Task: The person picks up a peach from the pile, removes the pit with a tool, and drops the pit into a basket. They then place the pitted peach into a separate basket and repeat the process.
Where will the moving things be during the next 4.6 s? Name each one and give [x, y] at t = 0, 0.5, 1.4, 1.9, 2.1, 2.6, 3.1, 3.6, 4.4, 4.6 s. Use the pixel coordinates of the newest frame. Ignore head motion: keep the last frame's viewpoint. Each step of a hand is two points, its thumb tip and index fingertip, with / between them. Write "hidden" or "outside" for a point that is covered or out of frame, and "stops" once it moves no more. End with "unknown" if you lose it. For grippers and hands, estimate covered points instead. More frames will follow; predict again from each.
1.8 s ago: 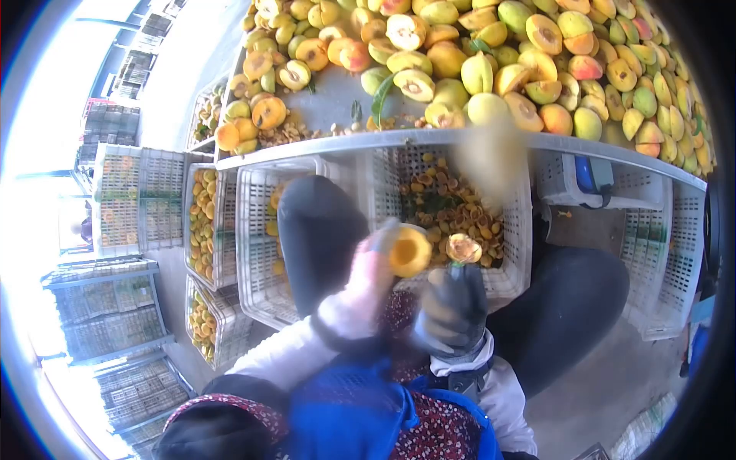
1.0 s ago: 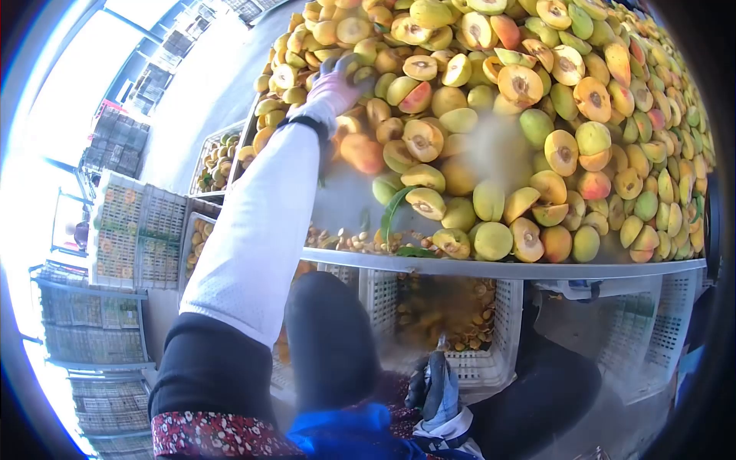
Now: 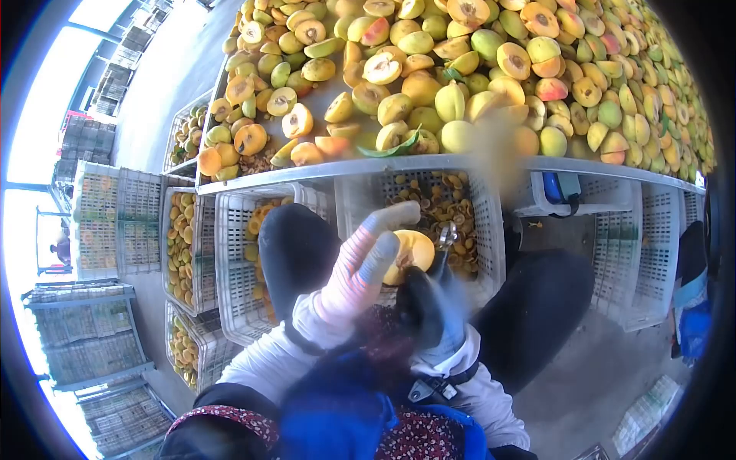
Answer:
metal pitting tool: [445, 242] [439, 256] [407, 299] [428, 283] [413, 274] [418, 257] [414, 260] [420, 278] [412, 276] [405, 265]
yellow peach half: [408, 255] [408, 261] [400, 273] [380, 271] [252, 217] hidden hidden hidden hidden hidden
orange-red peach half: [307, 154] [307, 154] [307, 154] [307, 154] [307, 154] [318, 153] [414, 245] [424, 257] [298, 225] [244, 232]
left hand: [397, 240]/[411, 214] [394, 268]/[399, 229] [408, 258]/[413, 261] [350, 243]/[375, 245] [259, 206]/[252, 200] [326, 145]/[310, 137] [403, 217]/[416, 230] [413, 234]/[425, 233] [290, 204]/[303, 207] [254, 191]/[242, 191]
right hand: [412, 270]/[408, 266] [417, 284]/[407, 288] [402, 314]/[395, 314] [438, 287]/[420, 314] [418, 281]/[400, 309] [411, 279]/[402, 290] [408, 289]/[413, 276] [414, 296]/[422, 280] [429, 280]/[406, 309] [412, 278]/[393, 305]

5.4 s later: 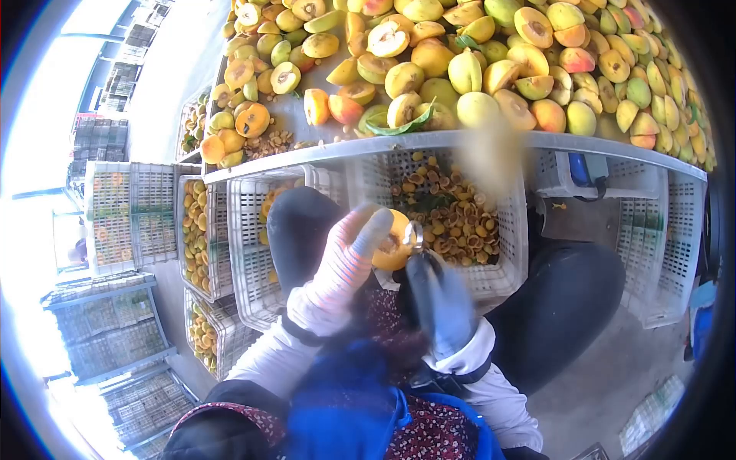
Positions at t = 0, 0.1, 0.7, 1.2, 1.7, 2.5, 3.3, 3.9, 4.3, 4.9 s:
metal pitting tool: [415, 240] [407, 256] [428, 271] [433, 277] [429, 280] [433, 252] [454, 230] [428, 266] [425, 274] [432, 273]
orange peach half: [390, 240] [401, 245] [438, 252] [435, 249] [441, 255] hidden hidden hidden hidden hidden
red-blushed peach half: [345, 109] [345, 109] [345, 109] [345, 109] [345, 109] [345, 109] [411, 242] [423, 250] [425, 254] [432, 254]
left hand: [386, 216]/[395, 215] [391, 218]/[400, 217] [433, 235]/[441, 229] [433, 244]/[435, 232] [447, 237]/[454, 238] [318, 119]/[301, 98] [408, 264]/[415, 210] [418, 233]/[430, 228] [432, 235]/[438, 237] [444, 243]/[447, 236]
right hand: [410, 273]/[411, 265] [409, 284]/[416, 270] [419, 306]/[422, 282] [423, 303]/[431, 279] [444, 277]/[419, 302] [434, 260]/[413, 283] [418, 258]/[416, 257] [422, 289]/[430, 273] [421, 297]/[425, 281] [433, 292]/[408, 296]

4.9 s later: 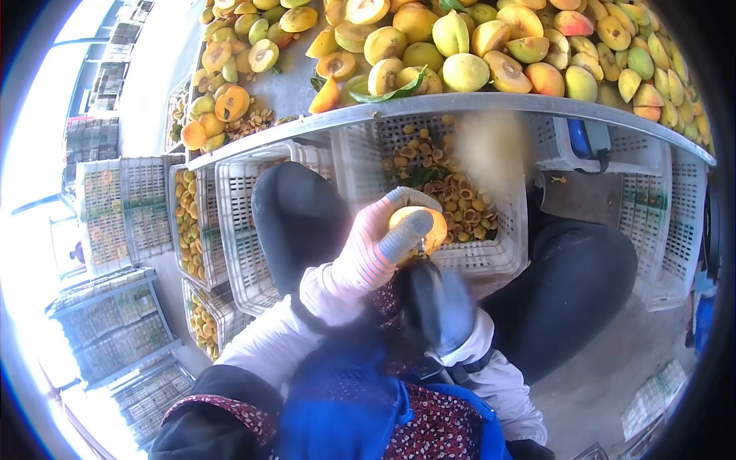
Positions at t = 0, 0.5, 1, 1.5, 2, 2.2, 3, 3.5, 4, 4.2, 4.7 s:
metal pitting tool: [421, 251] [421, 259] [412, 231] [427, 230] [449, 206] [429, 223] [414, 247] [439, 252] [424, 220] [429, 215] [474, 196]
orange peach half: [325, 97] [325, 97] [325, 97] [392, 178] [402, 232] [386, 220] [418, 228] [383, 230] hidden hidden hidden
yellow peach half: [323, 44] [323, 44] [323, 44] [323, 44] [323, 44] [323, 44] [323, 44] [323, 44] [323, 44] [329, 34] [422, 222]
long green leaf: [391, 93] [391, 93] [391, 93] [481, 48] [530, 53] stops
peach pit with yellow flesh: hidden hidden [406, 223] [420, 220] [450, 195] [437, 214] hidden hidden hidden hidden hidden
left hand: [430, 217]/[436, 209] [403, 196]/[437, 210] [255, 145]/[244, 140] [387, 182]/[394, 142] [411, 236]/[423, 200] [381, 197]/[402, 201] [408, 203]/[426, 206] [360, 200]/[380, 206] [315, 64]/[299, 47] [340, 45]/[326, 23] [415, 243]/[425, 189]
right hand: [422, 272]/[396, 277] [443, 254]/[418, 293] [423, 242]/[395, 275] [437, 233]/[395, 267] [417, 233]/[412, 223] [416, 253]/[412, 239] [413, 279]/[398, 273] [449, 247]/[429, 281] [427, 239]/[407, 254] [434, 237]/[412, 248] [433, 230]/[434, 220]

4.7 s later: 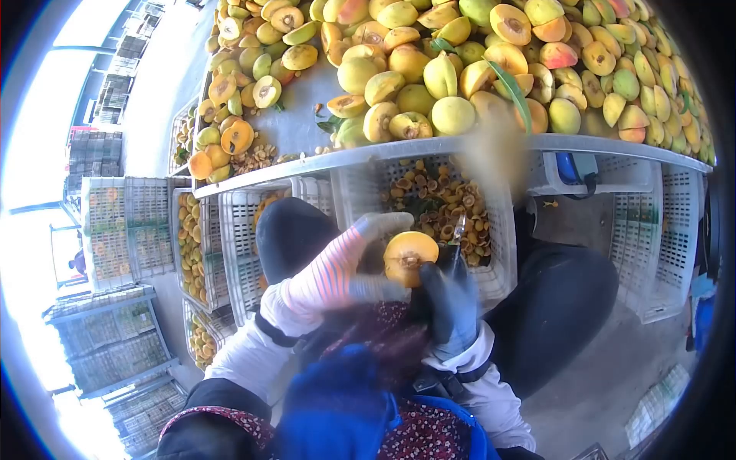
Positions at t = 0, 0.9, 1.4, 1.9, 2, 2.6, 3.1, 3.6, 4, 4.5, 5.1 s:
metal pitting tool: [458, 233] [415, 278] [415, 273] [415, 287] [414, 299] [413, 280] [417, 256] [413, 243] [404, 269] [410, 288] [393, 270]
yellow peach half: [411, 258] [413, 262] [409, 257] [414, 260] [416, 266] [280, 238] hidden hidden hidden hidden hidden
orange peach half: [347, 106] [347, 106] [347, 106] [347, 106] [347, 106] [347, 106] [347, 112] [380, 233] [400, 256] [413, 265] hidden
peach pit: hidden hidden hidden hidden hidden [414, 265] [417, 250] hidden hidden hidden hidden
left hand: [403, 278]/[413, 229] [398, 246]/[414, 247] [388, 249]/[407, 240] [429, 253]/[433, 244] [432, 261]/[436, 249] [271, 217]/[283, 207] [354, 99]/[335, 101] [383, 211]/[391, 218] [398, 227]/[416, 238] [412, 238]/[428, 256] [229, 254]/[224, 237]
right hand: [421, 264]/[422, 255] [409, 305]/[415, 285] [407, 300]/[416, 281] [426, 295]/[402, 315] [429, 292]/[406, 324] [430, 281]/[410, 307] [412, 296]/[398, 294] [405, 272]/[405, 268] [398, 301]/[402, 278] [431, 282]/[410, 315] [380, 292]/[373, 296]

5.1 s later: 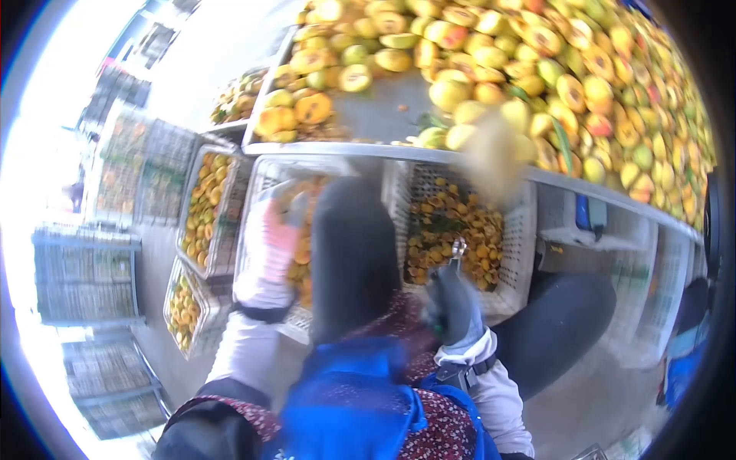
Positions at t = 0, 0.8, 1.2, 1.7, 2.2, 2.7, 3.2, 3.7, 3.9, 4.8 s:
metal pitting tool: [457, 255] [476, 244] [485, 238] [474, 232] [466, 252] [464, 265] [460, 271] [456, 279] [458, 274] [454, 240]
yellow-green peach half: hidden hidden [457, 78] [477, 214] [468, 233] [469, 241] [456, 249] [464, 249] [470, 254] hidden
left hand: [304, 205]/[300, 188] [489, 130]/[481, 123] [475, 93]/[439, 74] [471, 202]/[485, 193] [475, 216]/[476, 214] [484, 233]/[482, 227] [464, 242]/[465, 236] [477, 247]/[479, 236] [473, 234]/[481, 240] [430, 140]/[423, 123]
right hand: [443, 272]/[431, 277] [408, 315]/[412, 292] [462, 261]/[462, 244] [469, 257]/[478, 247] [456, 274]/[473, 256] [455, 294]/[463, 271] [454, 283]/[441, 289] [466, 272]/[450, 295] [469, 273]/[454, 296] [458, 252]/[435, 258]

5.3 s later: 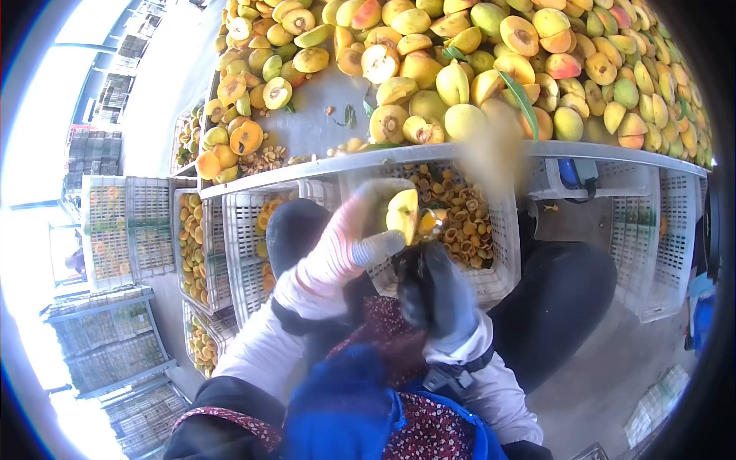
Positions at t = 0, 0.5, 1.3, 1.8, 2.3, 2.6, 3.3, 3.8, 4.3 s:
metal pitting tool: [432, 232] [420, 261] [426, 270] [419, 289] [403, 292] [412, 278] [458, 242] [425, 258] [428, 277]
green-skinned peach half: [403, 216] [414, 250] [428, 257] [429, 263] [413, 270] [339, 257] hidden hidden hidden
yellow-green peach half: [389, 124] [389, 124] [389, 124] [389, 124] [389, 124] [389, 124] [384, 144] [417, 249] [427, 263]
left hand: [400, 232]/[399, 183] [397, 226]/[411, 222] [421, 232]/[436, 237] [432, 241]/[444, 248] [405, 238]/[430, 254] [314, 231]/[334, 228] [399, 143]/[387, 132] [415, 227]/[426, 230] [430, 240]/[433, 253]
right hand: [439, 254]/[410, 267] [414, 288]/[428, 278] [419, 298]/[426, 281] [434, 285]/[414, 309] [422, 290]/[404, 318] [426, 279]/[407, 302] [446, 271]/[428, 276] [419, 289]/[433, 277] [417, 303]/[432, 282]

